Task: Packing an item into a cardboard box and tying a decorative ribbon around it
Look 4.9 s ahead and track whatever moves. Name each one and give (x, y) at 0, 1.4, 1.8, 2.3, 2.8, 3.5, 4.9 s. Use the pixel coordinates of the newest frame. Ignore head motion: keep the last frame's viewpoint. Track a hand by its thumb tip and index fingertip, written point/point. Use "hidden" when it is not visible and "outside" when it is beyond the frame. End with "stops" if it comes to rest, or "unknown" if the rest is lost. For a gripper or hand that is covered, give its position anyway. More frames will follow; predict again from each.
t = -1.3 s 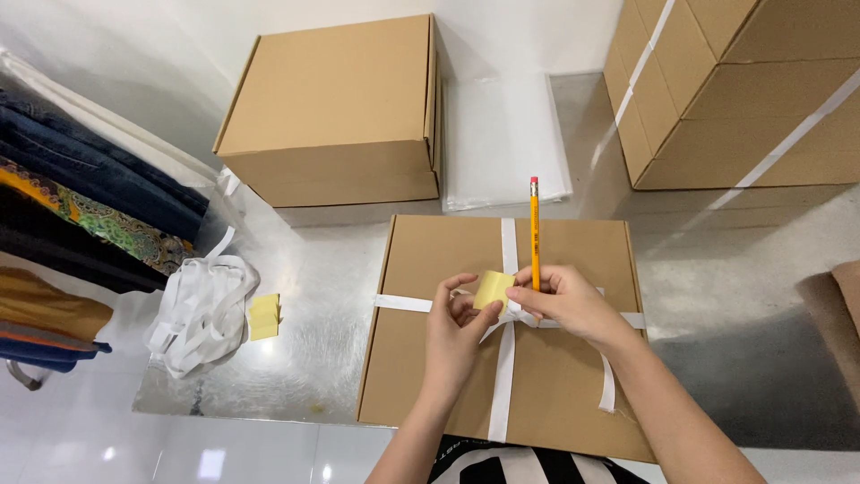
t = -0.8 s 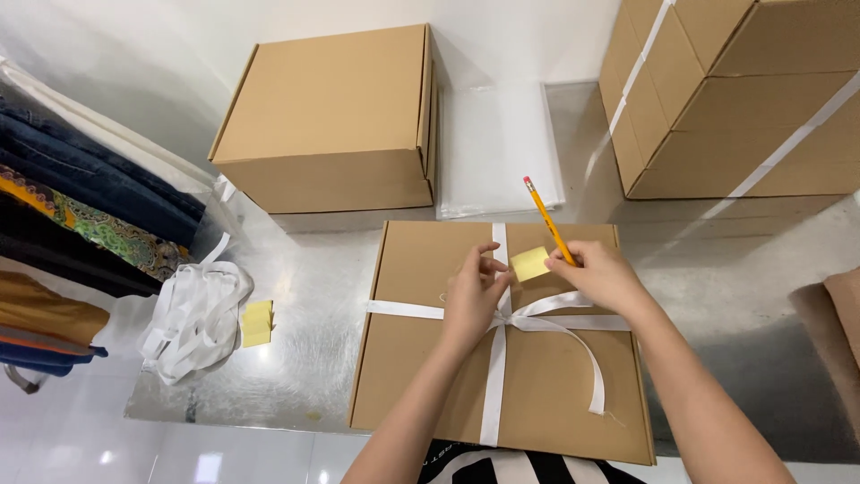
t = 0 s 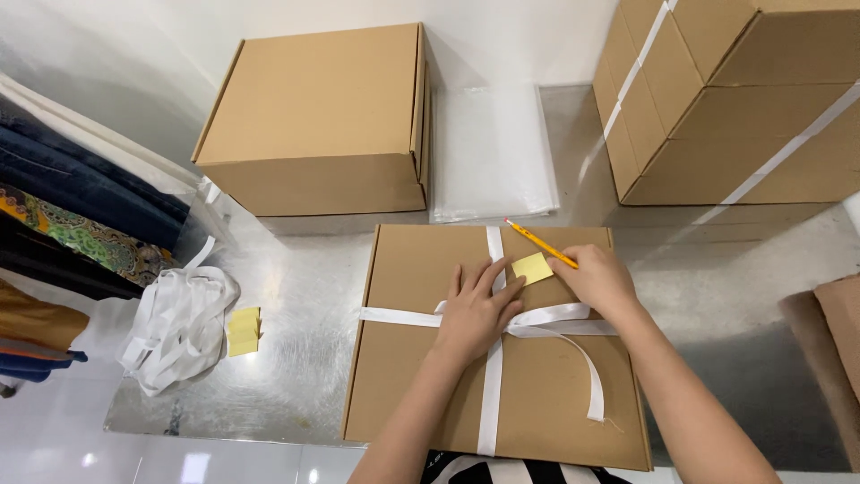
yellow pencil: (548, 249) (589, 257) (576, 248) (568, 295) (557, 297) (549, 299) (562, 297)
yellow sticky note: (532, 269) (526, 270) (526, 270) (526, 268) (524, 263) (518, 264) (503, 260)
left hand: (520, 303)/(524, 282) (515, 296)/(517, 276) (515, 297)/(517, 278) (512, 297)/(514, 279) (494, 283)/(488, 251) (502, 288)/(502, 280) (514, 298)/(513, 279)
right hand: (550, 265)/(555, 272) (529, 235)/(541, 252) (529, 241)/(536, 262) (546, 272)/(551, 262) (545, 270)/(537, 262) (539, 272)/(530, 267) (544, 258)/(530, 246)

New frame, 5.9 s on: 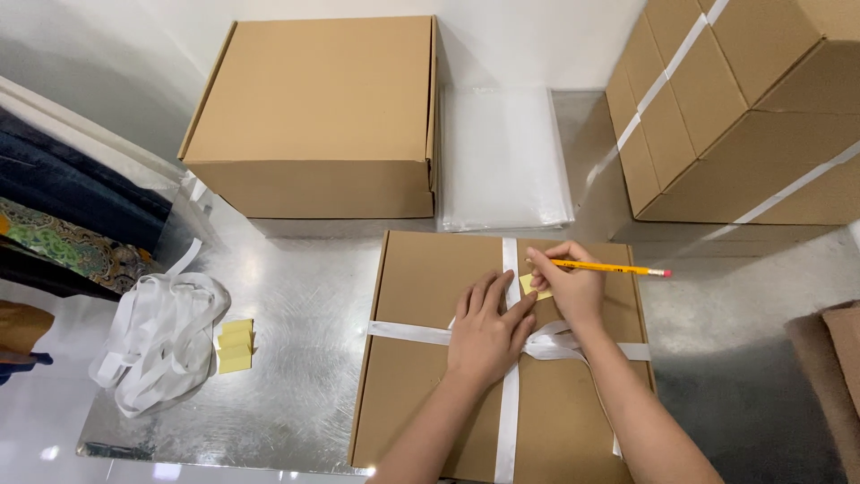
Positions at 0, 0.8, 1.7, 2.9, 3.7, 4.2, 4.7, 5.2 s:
yellow pencil: (599, 266) (583, 264) (589, 261) (599, 260) (605, 257) (609, 257) (607, 255) (619, 263)
right hand: (529, 251)/(540, 258) (534, 257)/(542, 277) (540, 260)/(545, 282) (551, 256)/(554, 278) (558, 263)/(559, 279) (560, 261)/(561, 277) (561, 262)/(562, 275) (561, 252)/(560, 277)

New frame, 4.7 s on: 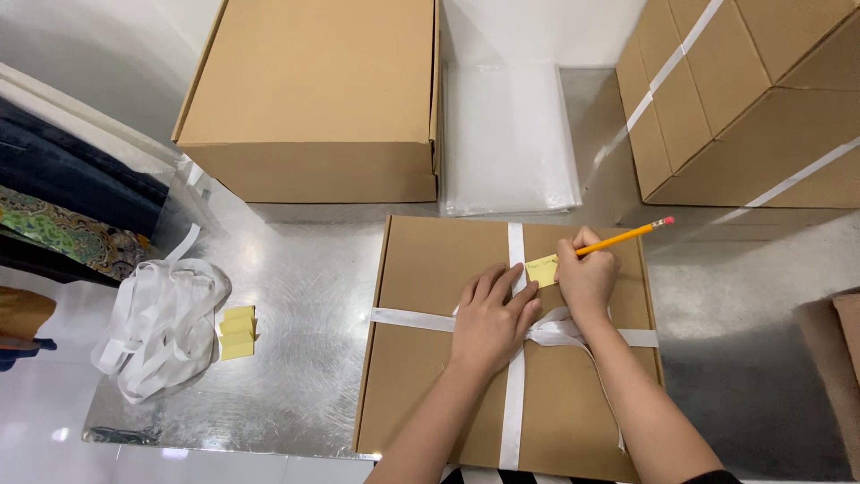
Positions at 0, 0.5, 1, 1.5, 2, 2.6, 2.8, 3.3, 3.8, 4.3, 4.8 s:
yellow pencil: (615, 239) (627, 248) (589, 241) (590, 238) (597, 236) (639, 256) (681, 255) (687, 259) (687, 259) (673, 254) (622, 247)
right hand: (568, 247)/(568, 260) (568, 236)/(566, 262) (547, 244)/(554, 265) (548, 241)/(556, 264) (552, 244)/(560, 264) (590, 216)/(594, 211) (639, 212)/(643, 211) (655, 225)/(656, 220) (657, 226)/(657, 218) (607, 235)/(610, 226) (555, 233)/(562, 238)

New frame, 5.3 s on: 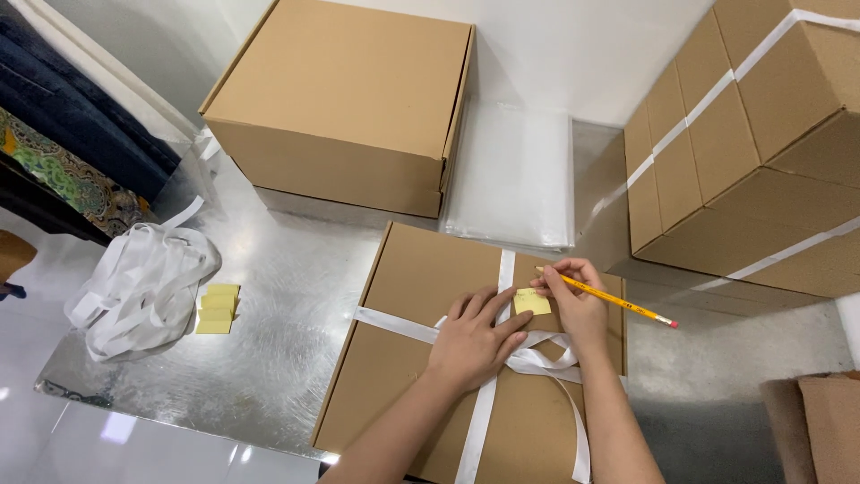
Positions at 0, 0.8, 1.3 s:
yellow pencil: (605, 296) (615, 289) (593, 277)
right hand: (545, 268)/(553, 267) (551, 264)/(560, 273) (549, 270)/(561, 298)

